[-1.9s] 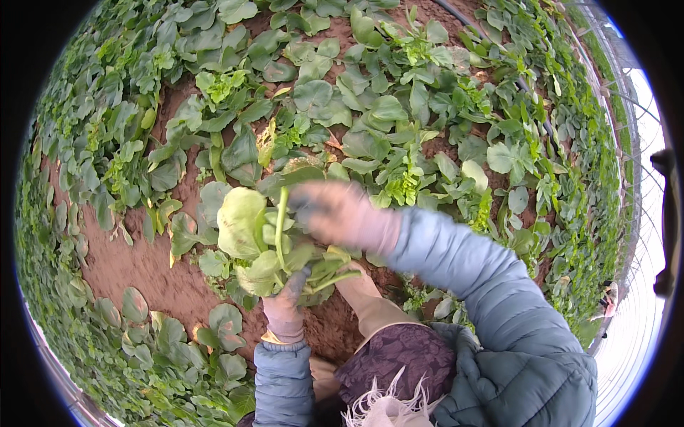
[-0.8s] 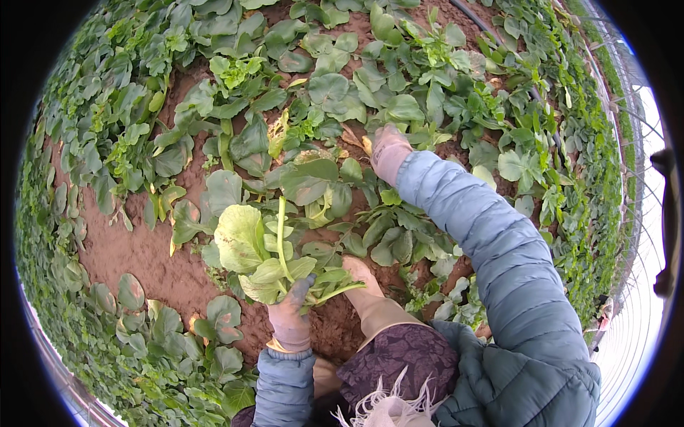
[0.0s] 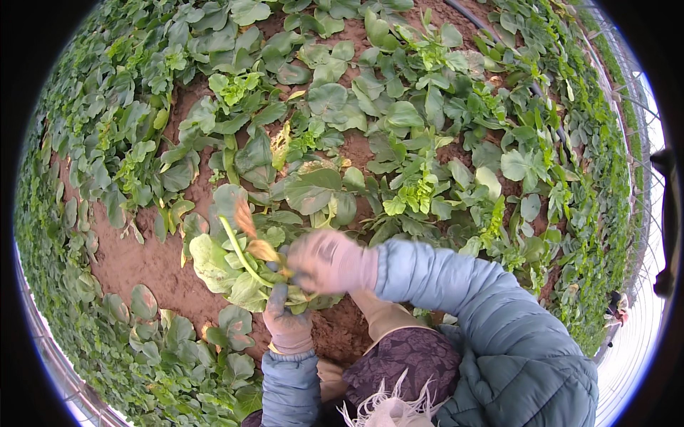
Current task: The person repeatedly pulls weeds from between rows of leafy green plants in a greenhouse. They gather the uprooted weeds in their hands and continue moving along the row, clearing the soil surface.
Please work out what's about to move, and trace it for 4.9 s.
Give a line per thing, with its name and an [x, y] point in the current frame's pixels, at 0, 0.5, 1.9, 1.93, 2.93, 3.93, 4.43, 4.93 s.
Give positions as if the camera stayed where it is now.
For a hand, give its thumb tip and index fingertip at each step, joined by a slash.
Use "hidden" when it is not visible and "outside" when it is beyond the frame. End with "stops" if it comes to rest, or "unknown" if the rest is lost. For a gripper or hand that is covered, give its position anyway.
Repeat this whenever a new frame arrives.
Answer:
bunch of pale green leaves and stalks: [242, 271] [236, 294] [242, 313] [242, 314] [239, 312] [191, 224] [163, 357] [634, 367]
withered brown leaf: [251, 230] [269, 258] [253, 274] [251, 275] [242, 270] hidden hidden hidden
speckled yellow leaf: [280, 145] [280, 145] [266, 344] [266, 344] [270, 341] hidden hidden hidden
yellow-green leaf: hidden hidden [282, 156] [283, 156] [364, 89] [204, 252] hidden hidden
left hand: [278, 288]/[274, 263] [262, 308]/[254, 281] [239, 322]/[241, 298] [238, 323]/[242, 299] [236, 323]/[233, 293] [239, 279]/[207, 236] [152, 356]/[150, 327] [157, 398]/[146, 377]
right hand: [301, 274]/[301, 260] [316, 179]/[317, 169] [304, 143]/[292, 138] [306, 143]/[295, 137] [365, 98]/[367, 71] [254, 266]/[213, 221] [270, 408]/[215, 409] [323, 418]/[279, 403]

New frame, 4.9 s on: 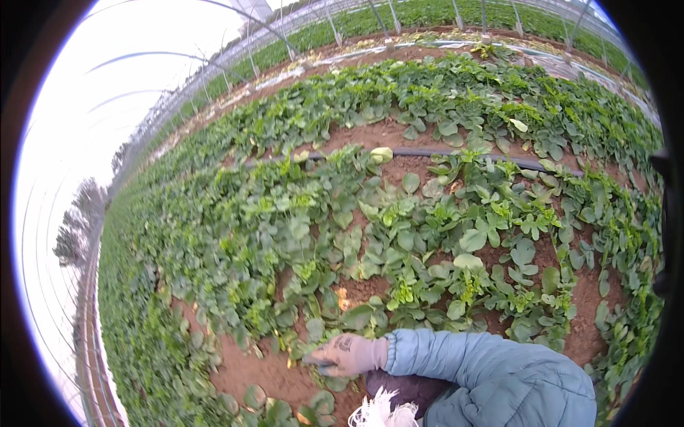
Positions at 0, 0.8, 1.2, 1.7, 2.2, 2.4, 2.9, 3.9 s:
bunch of pale green leaves and stalks: [337, 277] outside hidden hidden hidden hidden hidden hidden
left hand: [248, 411]/[245, 408] [143, 236]/[161, 224] outside/[209, 424] outside/[245, 425] outside outside outside outside
right hand: [324, 372]/[307, 359] [391, 335]/[382, 324] [428, 330]/[426, 322] [433, 347]/[432, 340] [455, 321]/[454, 304] [455, 324]/[455, 310] [453, 325]/[452, 319] [432, 308]/[437, 301]

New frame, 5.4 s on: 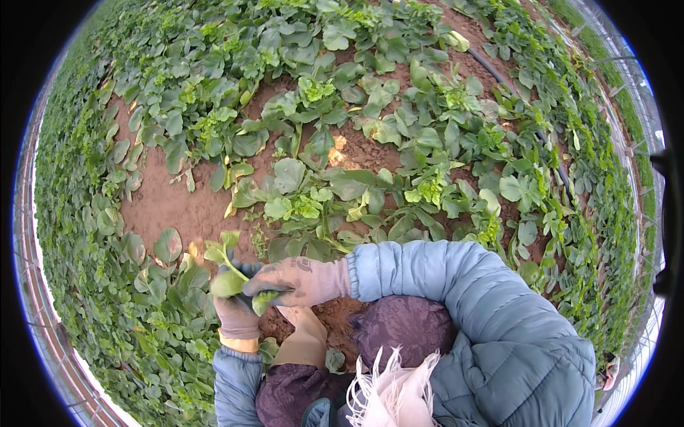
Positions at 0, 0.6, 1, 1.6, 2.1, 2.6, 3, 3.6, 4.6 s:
bunch of leafy green stalks: [233, 275] [204, 295] [216, 306] [219, 305] [229, 284] [217, 271] stops
thick green leaf stalk: hidden hidden [365, 205] [352, 174] [286, 136] [208, 269] [203, 266] stops
left hand: [219, 273]/[233, 255] [200, 292]/[193, 269] [202, 291]/[206, 272] [207, 291]/[211, 281] [218, 278]/[224, 266] [215, 280]/[225, 274] [220, 277]/[225, 275] [214, 283]/[221, 280] [220, 281]/[226, 279]
right hand: [278, 299]/[250, 291] [344, 227]/[339, 207] [377, 229]/[375, 221] [368, 180]/[366, 173] [332, 156]/[326, 147] [252, 273]/[235, 259] [318, 194]/[308, 188] [322, 190]/[321, 189] [317, 184]/[313, 182]

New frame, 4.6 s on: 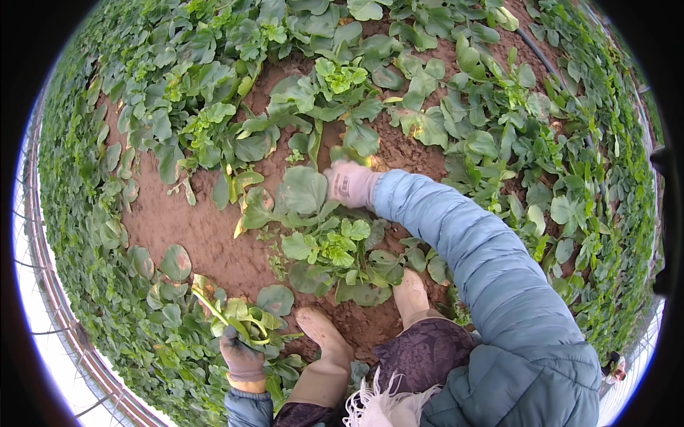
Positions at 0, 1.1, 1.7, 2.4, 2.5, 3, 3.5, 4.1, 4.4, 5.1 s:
bunch of leafy green stalks: [235, 317] [236, 318] [234, 310] [231, 315] [232, 316] [228, 317] [234, 310] [215, 301] [225, 312] [225, 312]
wilted yellow-orange leaf: hidden hidden [300, 142] [278, 295] [269, 309] [273, 302] [277, 300] hidden hidden hidden
dried orange leaf: [372, 141] [372, 141] [372, 141] [372, 141] [372, 141] [361, 164] [346, 199] [274, 262] [257, 272] [260, 282]
large green leaf with yellow patch: [423, 126] [423, 126] [423, 126] [423, 126] [423, 126] [423, 126] [423, 126] [423, 126] [423, 126] [446, 118]
left hand: [239, 324]/[245, 321] [238, 323]/[243, 317] [233, 319]/[239, 307] [223, 317]/[227, 306] [225, 317]/[225, 302] [225, 317]/[226, 303] [227, 310]/[236, 300] [227, 307]/[236, 292] [213, 312]/[217, 298] [219, 314]/[225, 301]
right hand: [344, 194]/[338, 190] [341, 183]/[334, 183] [316, 148]/[319, 157] [328, 142]/[330, 126] [336, 146]/[342, 121] [339, 133]/[341, 124] [312, 246]/[302, 239] [270, 328]/[257, 331] [363, 126]/[361, 116] [391, 119]/[391, 110]

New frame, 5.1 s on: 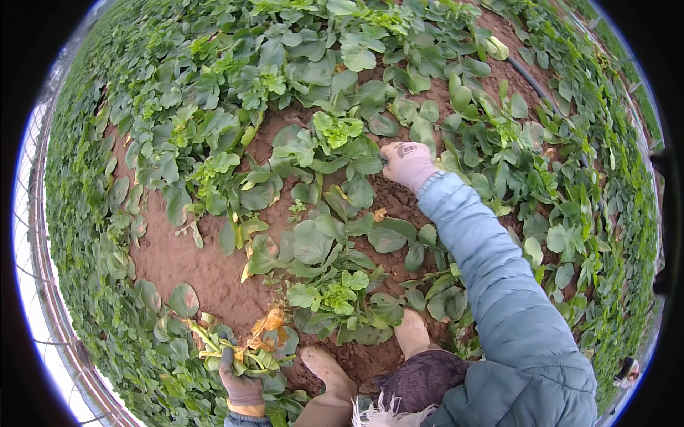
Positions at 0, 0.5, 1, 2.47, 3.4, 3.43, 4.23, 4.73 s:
bunch of leafy green stalks: [233, 350] [233, 356] [217, 342] [235, 375] [241, 385] stops
dried orange leaf: [266, 325] [261, 329] [246, 308] [239, 346] stops
large green leaf with yellow patch: [440, 162] [367, 119] [304, 298] [270, 354] stops
left hand: [228, 352]/[233, 340] [225, 354]/[227, 343] [228, 344]/[232, 333] [226, 383]/[226, 373] stops
right hand: [388, 167]/[388, 158] [381, 139]/[380, 131] [245, 350]/[244, 336] [312, 212]/[309, 208] [310, 278]/[312, 273] [308, 277]/[309, 273] [295, 280]/[292, 274] [304, 280]/[304, 277]

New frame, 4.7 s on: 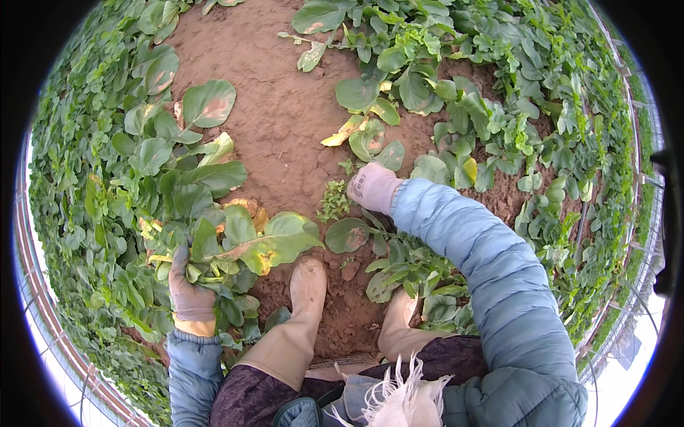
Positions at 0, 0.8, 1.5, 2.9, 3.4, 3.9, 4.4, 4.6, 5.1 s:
bunch of leafy green stalks: [203, 258] [202, 258] [202, 256] [204, 251] [238, 208] [221, 250] outside hidden hidden
large green leaf with yellow patch: [275, 242] [275, 242] [275, 241] [280, 242] [292, 244] [307, 246] hidden hidden hidden
clump of small-leaved weeds: [335, 199] [335, 199] [329, 207] [313, 172] hidden hidden hidden hidden hidden
left hand: [180, 248]/[187, 233] [181, 248]/[189, 235] [181, 248]/[187, 235] [191, 244]/[198, 231] [249, 223]/[270, 211] [199, 230]/[208, 212] [105, 286]/[115, 254] unknown
right hand: [368, 196]/[366, 192] [354, 170]/[349, 165] [343, 198]/[334, 197] [311, 184]/[307, 175] [265, 232]/[248, 178] [322, 310]/[338, 223] outside outside [509, 360]/[520, 330]

